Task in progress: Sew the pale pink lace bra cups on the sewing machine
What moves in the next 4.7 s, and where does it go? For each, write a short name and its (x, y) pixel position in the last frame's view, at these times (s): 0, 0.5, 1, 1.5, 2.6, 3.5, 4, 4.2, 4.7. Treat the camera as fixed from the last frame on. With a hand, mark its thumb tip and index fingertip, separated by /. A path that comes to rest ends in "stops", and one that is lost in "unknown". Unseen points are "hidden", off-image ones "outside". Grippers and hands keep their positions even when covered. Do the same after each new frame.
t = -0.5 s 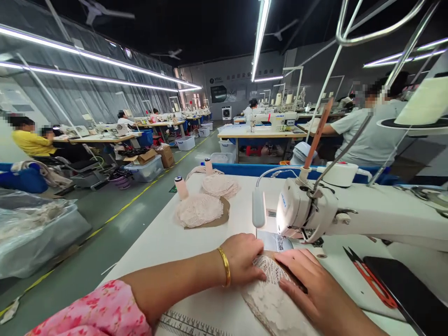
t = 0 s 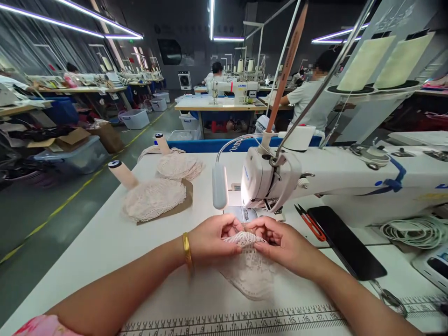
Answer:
pale pink lace bra cup: (249, 265) (248, 270) (252, 274) (252, 273) (251, 265) (256, 251) (256, 246) (251, 243) (252, 220)
left hand: (247, 253)/(240, 237) (249, 242)/(239, 242) (245, 240)/(242, 244) (249, 238)/(249, 242) (247, 232)/(249, 235) (247, 235)/(250, 228) (250, 254)/(247, 232) (239, 264)/(238, 248) (237, 228)/(243, 226)
right hand: (253, 246)/(247, 233) (250, 243)/(253, 242) (253, 239)/(255, 245) (256, 237)/(260, 246) (258, 230)/(249, 231) (263, 226)/(250, 220) (264, 227)/(253, 221) (255, 261)/(251, 242) (262, 221)/(257, 221)

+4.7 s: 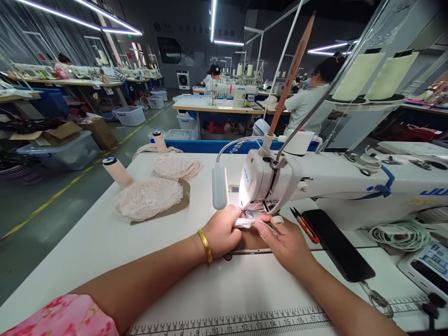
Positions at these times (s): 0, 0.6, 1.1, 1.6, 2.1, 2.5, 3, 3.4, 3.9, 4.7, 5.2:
pale pink lace bra cup: (248, 221) (248, 224) (247, 227) (249, 222) (248, 219) (247, 223) (244, 218) (244, 216) (241, 209) (238, 240) (245, 244)
left hand: (234, 229)/(240, 227) (250, 238)/(244, 239) (247, 244)/(246, 251) (244, 229)/(244, 234) (247, 222)/(242, 232) (242, 239)/(243, 241) (240, 235)/(243, 238) (239, 232)/(242, 235) (239, 224)/(240, 227) (237, 225)/(231, 230) (241, 241)/(243, 242)
right hand: (259, 222)/(254, 223) (258, 227)/(255, 233) (253, 241)/(255, 251) (251, 234)/(250, 229) (258, 225)/(247, 226) (260, 241)/(249, 247) (258, 236)/(246, 239) (256, 234)/(245, 235) (258, 230)/(246, 224) (257, 238)/(242, 236) (261, 239)/(247, 244)

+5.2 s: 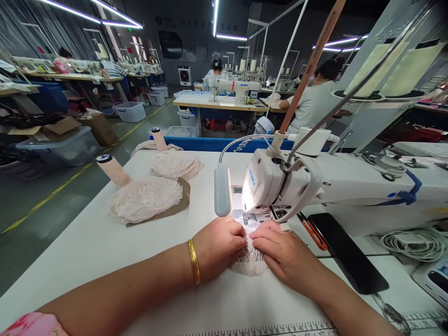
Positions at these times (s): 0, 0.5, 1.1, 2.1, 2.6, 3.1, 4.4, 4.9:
pale pink lace bra cup: (249, 250) (248, 242) (249, 230) (243, 211) (239, 210) (218, 246) (238, 272) (239, 272)
left hand: (244, 246)/(246, 247) (244, 241)/(245, 241) (245, 254)/(246, 258) (239, 228)/(243, 232) (234, 226)/(236, 216) (218, 226)/(216, 217) (244, 233)/(240, 240) (244, 233)/(245, 238)
right hand: (266, 245)/(251, 251) (268, 241)/(251, 243) (264, 249)/(249, 253) (267, 236)/(249, 229) (266, 233)/(250, 224) (246, 258)/(226, 254) (256, 239)/(255, 247) (255, 241)/(254, 247)

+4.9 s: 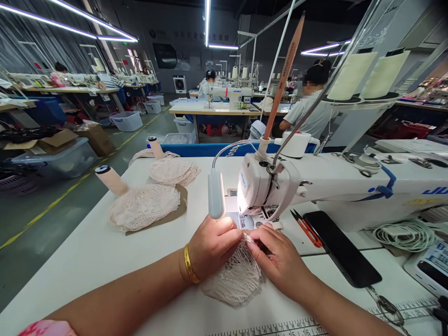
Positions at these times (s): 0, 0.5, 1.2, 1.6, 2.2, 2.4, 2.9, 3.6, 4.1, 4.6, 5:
pale pink lace bra cup: (237, 273) (244, 273) (263, 276) (253, 269) (252, 251) (253, 250) (252, 245) (249, 226) stops
left hand: (240, 234)/(241, 240) (247, 244)/(247, 250) (244, 242)/(241, 251) (245, 242)/(242, 250) (243, 246)/(243, 239) (243, 247)/(244, 239) (244, 245)/(244, 238) (238, 239)/(243, 237) (241, 240)/(243, 246) (240, 238)/(244, 243) (239, 238)/(242, 242)
right hand: (251, 242)/(251, 248) (261, 252)/(255, 255) (252, 232)/(254, 239) (256, 242)/(245, 241) (256, 233)/(243, 227) (257, 233)/(244, 227) (257, 230)/(245, 225) (256, 235)/(252, 240) (254, 247)/(251, 253) (254, 245)/(247, 246) (254, 242)/(246, 241)

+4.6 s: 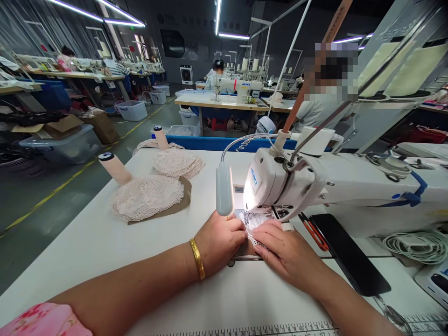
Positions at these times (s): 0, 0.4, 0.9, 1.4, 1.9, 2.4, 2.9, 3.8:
pale pink lace bra cup: (253, 225) (253, 223) (249, 219) (248, 217) (240, 219) (238, 221) (237, 222) (236, 217)
left hand: (244, 235)/(247, 240) (243, 235)/(245, 239) (242, 224)/(242, 231) (243, 224)/(243, 215) (243, 243)/(241, 245) (249, 242)/(250, 245) (246, 241)/(248, 244) (241, 236)/(244, 240)
right hand: (259, 243)/(251, 244) (259, 240)/(250, 239) (258, 235)/(250, 225) (259, 234)/(250, 222) (260, 239)/(249, 238) (265, 236)/(251, 235) (266, 235)/(251, 232) (265, 234)/(252, 231)

